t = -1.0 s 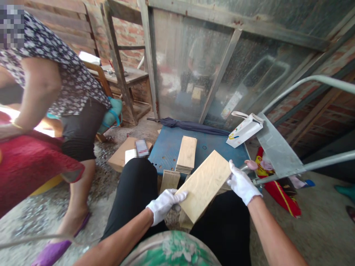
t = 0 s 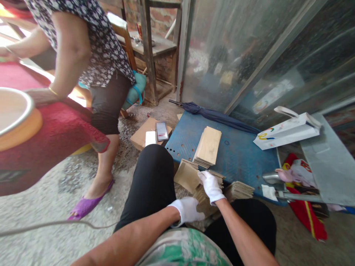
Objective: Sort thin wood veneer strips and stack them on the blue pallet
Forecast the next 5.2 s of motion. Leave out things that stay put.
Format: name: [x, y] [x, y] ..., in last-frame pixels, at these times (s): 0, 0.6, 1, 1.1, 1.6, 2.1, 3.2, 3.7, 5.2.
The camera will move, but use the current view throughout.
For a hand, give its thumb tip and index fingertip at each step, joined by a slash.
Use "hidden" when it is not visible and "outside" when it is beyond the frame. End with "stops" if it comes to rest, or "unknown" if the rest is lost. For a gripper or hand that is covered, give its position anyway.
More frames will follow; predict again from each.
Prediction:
thin wood veneer strip: [209, 145] [209, 145] [209, 145] [209, 145] [209, 145] [209, 145] [209, 145] [210, 144] [212, 161]
right hand: [199, 173]/[198, 175] [191, 172]/[188, 174] [192, 171]/[190, 171] [194, 170]/[192, 169] [213, 162]/[214, 163] [212, 156]/[213, 163] [213, 161]/[215, 162] [211, 155]/[222, 157] [205, 181]/[225, 168]

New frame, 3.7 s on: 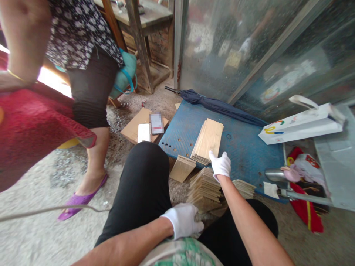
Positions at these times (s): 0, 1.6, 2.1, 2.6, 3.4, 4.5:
thin wood veneer strip: [209, 140] [212, 161] [207, 177] [202, 179] [209, 193] [183, 173]
left hand: [202, 227]/[197, 222] [208, 188]/[205, 193] [206, 175]/[204, 176] [197, 177]/[200, 174] [197, 187]/[202, 186] [182, 158]/[181, 153]
right hand: [210, 152]/[223, 154] [202, 182]/[226, 168] [197, 200]/[220, 183] [210, 184]/[220, 177] [231, 188]/[228, 191] [186, 175]/[187, 176]

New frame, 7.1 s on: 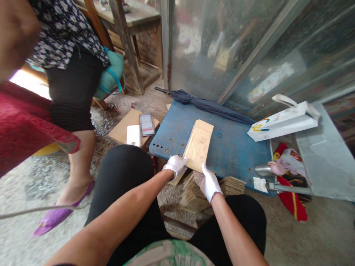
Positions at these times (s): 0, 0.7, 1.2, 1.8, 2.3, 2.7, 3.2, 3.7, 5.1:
thin wood veneer strip: [197, 149] [201, 161] [181, 176] [181, 183] [179, 184] [173, 180] stops
thin wood veneer strip: [204, 126] [204, 126] [204, 126] [204, 126] [204, 126] [204, 126] [204, 126] [204, 126] [199, 139]
left hand: [188, 159]/[186, 168] [193, 158]/[189, 165] [177, 143]/[178, 149] [194, 155]/[188, 163] [195, 164]/[191, 169] [187, 170]/[185, 163] [183, 159]/[180, 160] [185, 159]/[184, 162] [189, 159]/[188, 164]
right hand: [205, 164]/[198, 166] [209, 178]/[204, 178] [187, 200]/[185, 203] [206, 169]/[205, 164] [201, 174]/[199, 175] unknown

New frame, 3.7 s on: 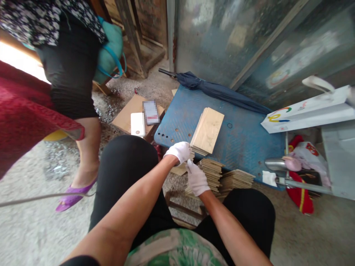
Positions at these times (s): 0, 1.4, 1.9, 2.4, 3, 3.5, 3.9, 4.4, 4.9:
thin wood veneer strip: [208, 130] [208, 132] [207, 137] [210, 155] [187, 172] [191, 181] [185, 181] [176, 174] [176, 170]
left hand: [191, 151]/[190, 154] [196, 150]/[194, 155] [196, 150]/[195, 157] [201, 154]/[196, 162] [185, 134]/[189, 140] [204, 151]/[197, 159] [208, 155]/[202, 159] [193, 138]/[191, 143] [195, 138]/[192, 142]

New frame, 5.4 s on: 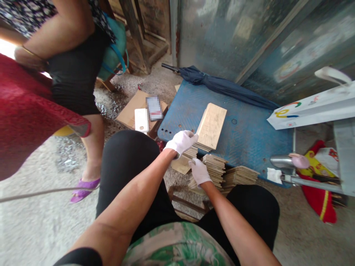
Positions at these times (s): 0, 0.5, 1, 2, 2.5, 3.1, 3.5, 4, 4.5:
left hand: [197, 136]/[194, 141] [197, 136]/[195, 141] [197, 140]/[198, 142] [195, 133]/[195, 133] [190, 132]/[189, 132] [192, 134]/[191, 137] [191, 134]/[191, 136] [192, 134]/[191, 135] [193, 136]/[193, 138]
right hand: [190, 162]/[189, 163] [197, 161]/[196, 158] unknown

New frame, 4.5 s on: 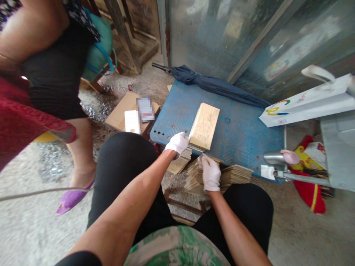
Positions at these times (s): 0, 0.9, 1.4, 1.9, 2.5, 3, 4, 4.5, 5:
thin wood veneer strip: [205, 126] [205, 126] [203, 131] [205, 130] [209, 147] [191, 163] [198, 172] [180, 175] [170, 169]
left hand: [187, 138]/[187, 139] [194, 143]/[193, 144] [193, 144]/[190, 149] [194, 144]/[194, 148] unknown

